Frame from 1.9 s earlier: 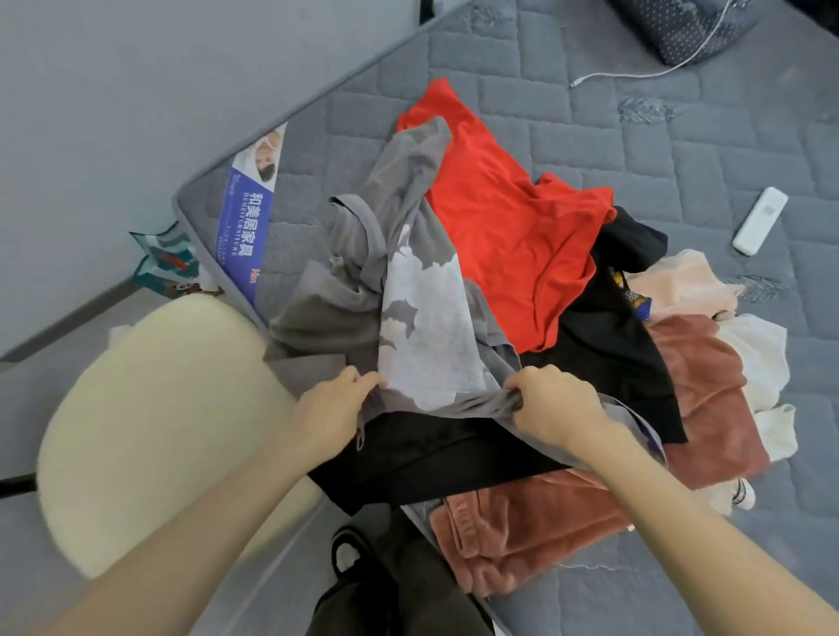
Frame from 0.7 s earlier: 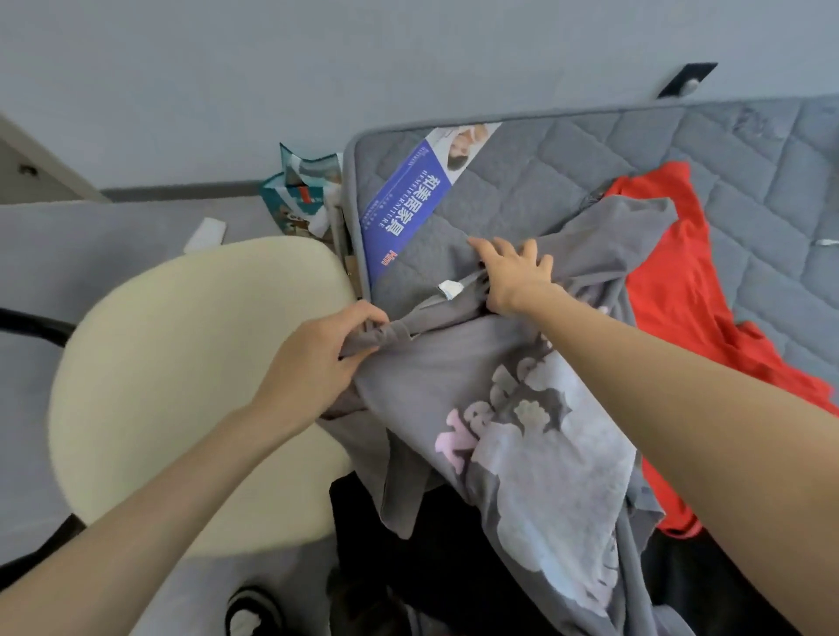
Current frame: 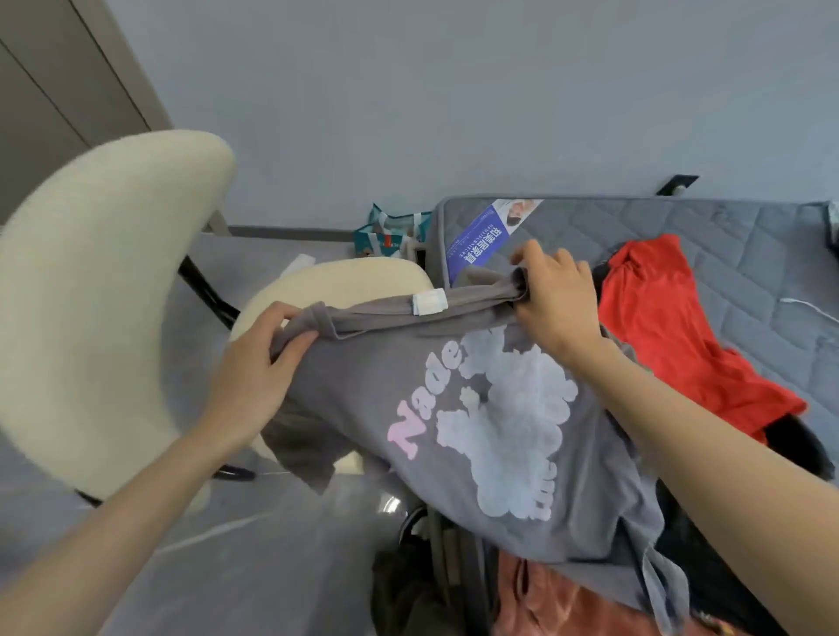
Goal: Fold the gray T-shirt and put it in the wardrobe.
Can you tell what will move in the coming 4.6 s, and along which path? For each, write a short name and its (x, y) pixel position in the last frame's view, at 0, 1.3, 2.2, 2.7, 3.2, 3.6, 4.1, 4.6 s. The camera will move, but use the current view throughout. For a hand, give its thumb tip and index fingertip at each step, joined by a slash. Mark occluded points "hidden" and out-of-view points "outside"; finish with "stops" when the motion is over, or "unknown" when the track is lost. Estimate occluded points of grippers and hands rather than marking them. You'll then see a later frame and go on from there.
gray printed T-shirt: (492, 413) hidden (391, 490) (416, 330) (421, 345) (412, 368) (389, 338) (392, 340)

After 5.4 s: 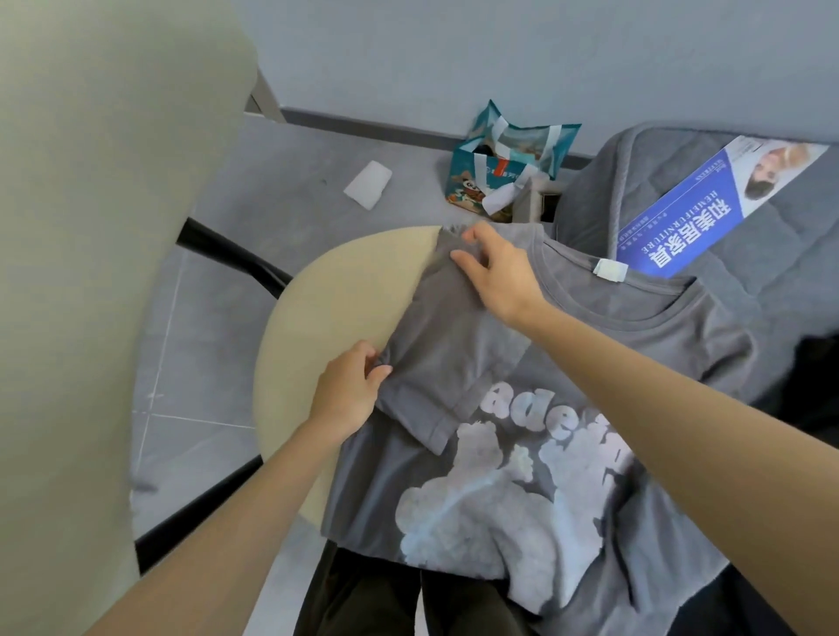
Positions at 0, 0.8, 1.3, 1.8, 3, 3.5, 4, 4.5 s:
gray printed T-shirt: (524, 443) (515, 442) (521, 447) (538, 471) (544, 469) (520, 441) (521, 456) (528, 461)
left hand: (386, 364)/(376, 367) (407, 421)/(423, 304) (612, 464)/(606, 431) (642, 591)/(654, 497) (664, 509)/(660, 512) (584, 456)/(575, 449) (570, 468)/(560, 466) (510, 319)/(517, 294)
right hand: (456, 248)/(464, 249) (513, 327)/(526, 315) (716, 459)/(733, 443) (741, 474)/(731, 468) (826, 453)/(801, 423) (646, 544)/(644, 509) (695, 584)/(681, 560) (593, 406)/(589, 379)

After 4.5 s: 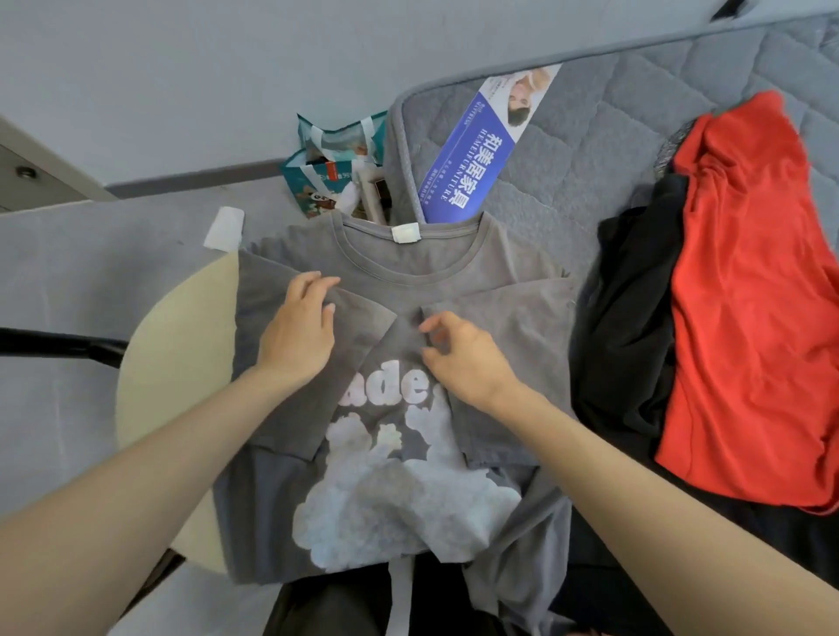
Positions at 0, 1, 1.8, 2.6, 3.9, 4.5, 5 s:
gray printed T-shirt: (393, 420) (390, 400) (390, 307) (386, 424) (362, 396) hidden hidden
left hand: (331, 299)/(334, 275) (328, 284)/(298, 190) (292, 124)/(297, 115) (214, 459)/(279, 436) (234, 275)/(198, 245) unknown
right hand: (427, 346)/(423, 325) (478, 305)/(501, 205) (520, 146)/(520, 140) (515, 448)/(488, 440) (481, 293)/(516, 261) unknown

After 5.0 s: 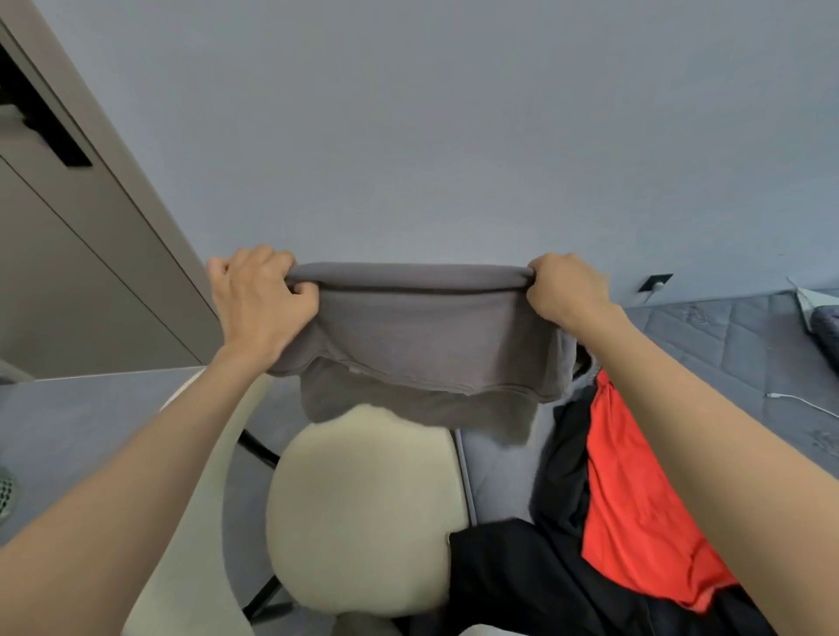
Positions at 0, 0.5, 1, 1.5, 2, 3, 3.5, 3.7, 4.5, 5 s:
gray printed T-shirt: (419, 344) (414, 409) (433, 411) (463, 594) (435, 609) (389, 444) (400, 468) (400, 471) (402, 473) (396, 484)
left hand: (291, 280)/(283, 293) (337, 357)/(332, 354) (336, 382)/(328, 386) (342, 538)/(312, 539) (327, 504)/(303, 516) (312, 423)/(332, 404) (321, 506)/(347, 466) (347, 520)/(347, 482) (394, 447)/(383, 418) (390, 433)/(386, 429)
right hand: (545, 284)/(534, 281) (522, 356)/(513, 353) (552, 384)/(541, 381) (623, 500)/(625, 508) (578, 485)/(571, 474) (469, 406)/(453, 397) (487, 513)/(459, 473) (470, 498)/(462, 484) (446, 464)/(453, 438) (450, 502)/(428, 457)

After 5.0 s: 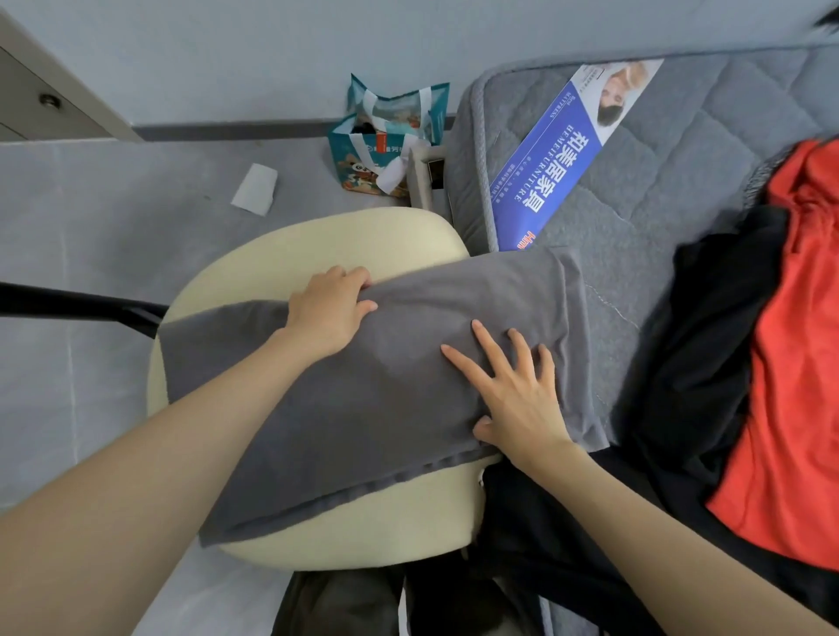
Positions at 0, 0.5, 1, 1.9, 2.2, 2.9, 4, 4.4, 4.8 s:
gray printed T-shirt: (387, 387) (383, 419) (386, 415) (380, 417) (381, 423) (328, 117) (391, 388) (386, 365) (389, 358)
left hand: (372, 293)/(364, 283) (323, 399)/(304, 389) (346, 333)/(337, 344) (326, 295)/(278, 246) (320, 310)/(336, 289) (52, 160)/outside (286, 345)/(287, 345) (294, 340)/(290, 371) (336, 334)/(327, 291)
right hand: (484, 415)/(447, 340) (439, 319)/(400, 289) (469, 386)/(488, 356) (462, 358)/(499, 300) (480, 356)/(481, 295) (580, 148)/(583, 88) (466, 334)/(506, 312) (477, 322)/(483, 324) (444, 330)/(454, 285)

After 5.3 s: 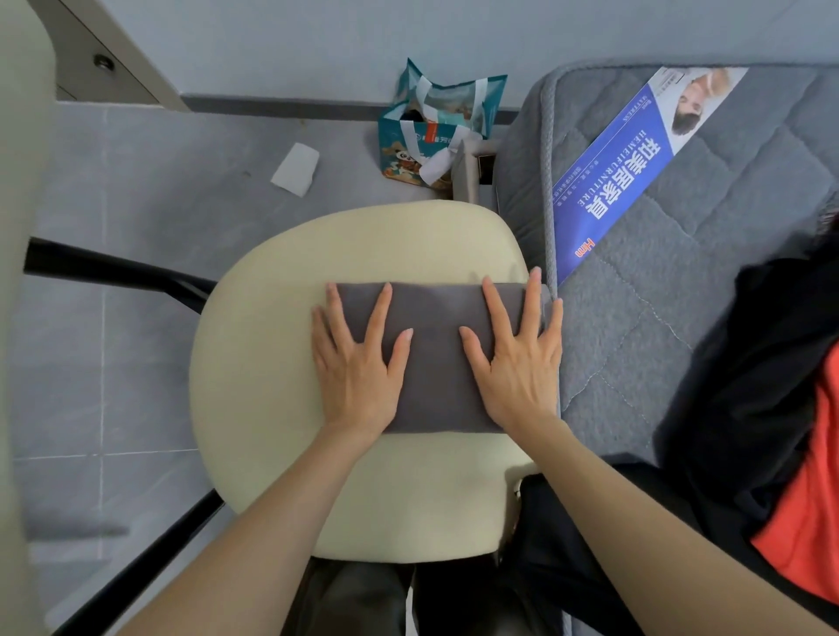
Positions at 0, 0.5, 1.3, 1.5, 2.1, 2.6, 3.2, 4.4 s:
gray printed T-shirt: (437, 358) (436, 358) outside hidden hidden hidden hidden hidden
left hand: (404, 334)/(381, 290) (407, 327)/(341, 282) outside unknown
right hand: (464, 330)/(487, 282) (471, 333)/(516, 286) outside unknown

